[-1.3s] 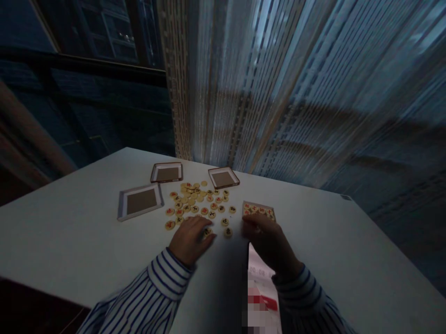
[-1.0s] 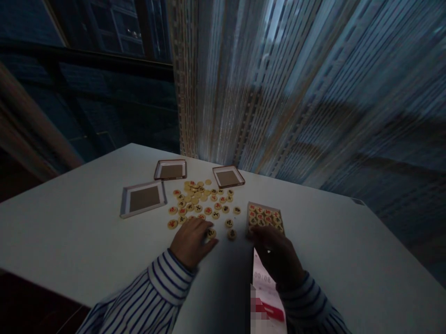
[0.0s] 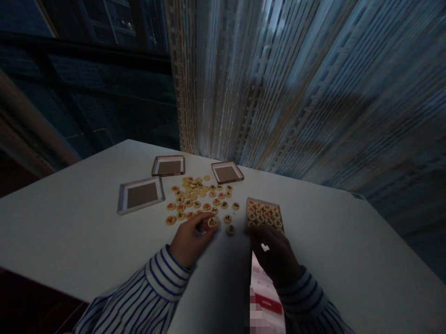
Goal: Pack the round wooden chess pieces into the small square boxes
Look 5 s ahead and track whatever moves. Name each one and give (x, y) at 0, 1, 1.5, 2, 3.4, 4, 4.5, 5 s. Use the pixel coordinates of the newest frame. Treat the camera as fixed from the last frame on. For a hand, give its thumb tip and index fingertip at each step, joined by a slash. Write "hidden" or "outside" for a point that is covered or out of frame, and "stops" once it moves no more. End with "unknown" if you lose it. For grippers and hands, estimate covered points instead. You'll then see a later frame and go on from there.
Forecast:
round wooden chess piece with black character: (213, 222) (231, 219) (256, 206) (262, 216) (278, 200) (275, 205) (272, 206) (270, 208)
left hand: (215, 226)/(214, 217) (230, 216)/(231, 212) (254, 206)/(255, 200) (262, 215)/(259, 212) (249, 224)/(255, 214) stops
right hand: (253, 234)/(247, 234) (260, 232)/(253, 232) (271, 223)/(264, 222) (261, 225)/(260, 214) (278, 204)/(276, 200) (274, 206)/(273, 205) (271, 209)/(268, 206) (270, 210)/(268, 210)

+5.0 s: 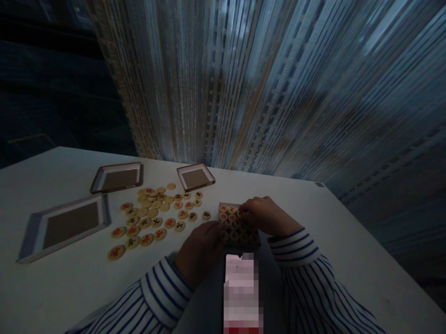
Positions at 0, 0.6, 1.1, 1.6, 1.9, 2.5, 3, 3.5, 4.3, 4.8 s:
left hand: (221, 238)/(227, 227) (222, 239)/(228, 228) (223, 238)/(228, 228) (222, 238)/(228, 229) (222, 239)/(228, 228) (222, 239)/(228, 229) (207, 222)/(209, 222) (193, 228)/(200, 219) (192, 236)/(200, 223) (194, 233)/(200, 220)
right hand: (243, 215)/(241, 214) (243, 216)/(243, 217) (244, 217)/(244, 219) (246, 216)/(243, 219) (245, 216)/(239, 218) (244, 213)/(240, 215) (240, 203)/(240, 207) (236, 206)/(234, 208) stops

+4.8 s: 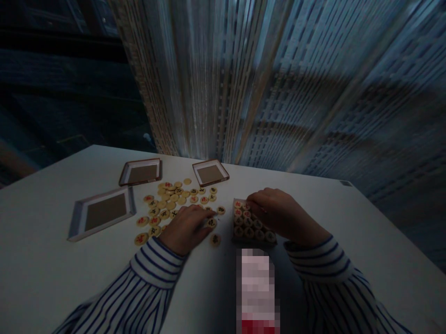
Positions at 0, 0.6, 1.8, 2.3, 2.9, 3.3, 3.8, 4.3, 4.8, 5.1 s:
round wooden chess piece with black character: (212, 223) (212, 215) (223, 220) (225, 218) (227, 217) (230, 216) (241, 206) (251, 202) stops
left hand: (209, 227)/(215, 214) (210, 220)/(217, 203) (225, 229)/(223, 216) (227, 224)/(223, 214) (228, 222)/(226, 215) (226, 221)/(226, 213) (224, 219)/(224, 215) (223, 223)/(226, 219) stops
right hand: (251, 204)/(249, 205) (251, 204)/(249, 205) (233, 227)/(225, 223) (231, 227)/(225, 222) (231, 227)/(227, 219) (233, 224)/(228, 217) (245, 216)/(239, 206) (253, 210)/(249, 199) stops

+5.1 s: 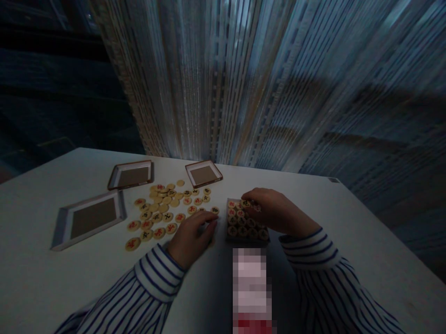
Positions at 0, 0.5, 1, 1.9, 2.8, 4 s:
right hand: (248, 210)/(242, 202) (245, 211)/(240, 204) (244, 212)/(240, 206) (242, 211)/(240, 210) (245, 212)/(240, 211) (247, 212)/(244, 214)

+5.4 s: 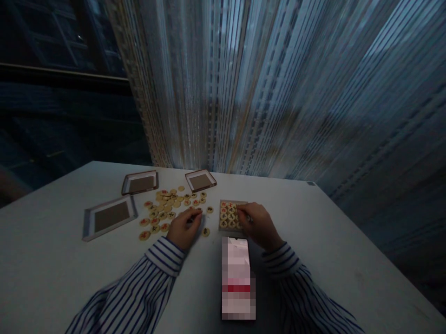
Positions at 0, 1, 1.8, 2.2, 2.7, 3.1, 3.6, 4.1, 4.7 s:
round wooden chess piece with black character: (206, 232) (206, 232) (201, 228) (200, 231) (214, 218) (216, 205) stops
left hand: (200, 215)/(202, 214) (205, 239)/(206, 226) (202, 233)/(202, 221) (203, 237)/(205, 227) (218, 224)/(218, 213) (219, 207)/(218, 199) (218, 210)/(216, 201) (216, 203)/(219, 201) (213, 202)/(214, 203)
right hand: (240, 211)/(236, 210) (242, 219)/(239, 219) (243, 219)/(240, 218) (246, 215)/(244, 215) (243, 221)/(240, 221) (249, 218)/(245, 218) (226, 193)/(223, 193) (219, 208)/(217, 206) (216, 209)/(214, 204)

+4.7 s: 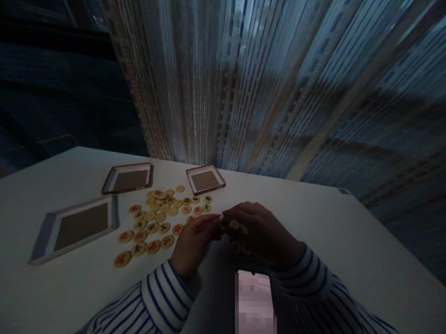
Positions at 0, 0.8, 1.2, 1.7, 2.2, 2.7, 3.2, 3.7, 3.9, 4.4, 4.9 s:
round wooden chess piece with black character: (224, 224) (243, 209) (244, 209) (241, 214) hidden hidden hidden hidden hidden hidden hidden
left hand: (222, 219)/(222, 218) (222, 224)/(223, 218) (222, 236)/(226, 225) (228, 255)/(232, 230) stops
right hand: (226, 230)/(222, 221) (241, 216)/(238, 207) (243, 217)/(239, 207) (241, 220)/(237, 214) (237, 223)/(234, 215) (236, 224)/(234, 219) (236, 224)/(235, 223) stops

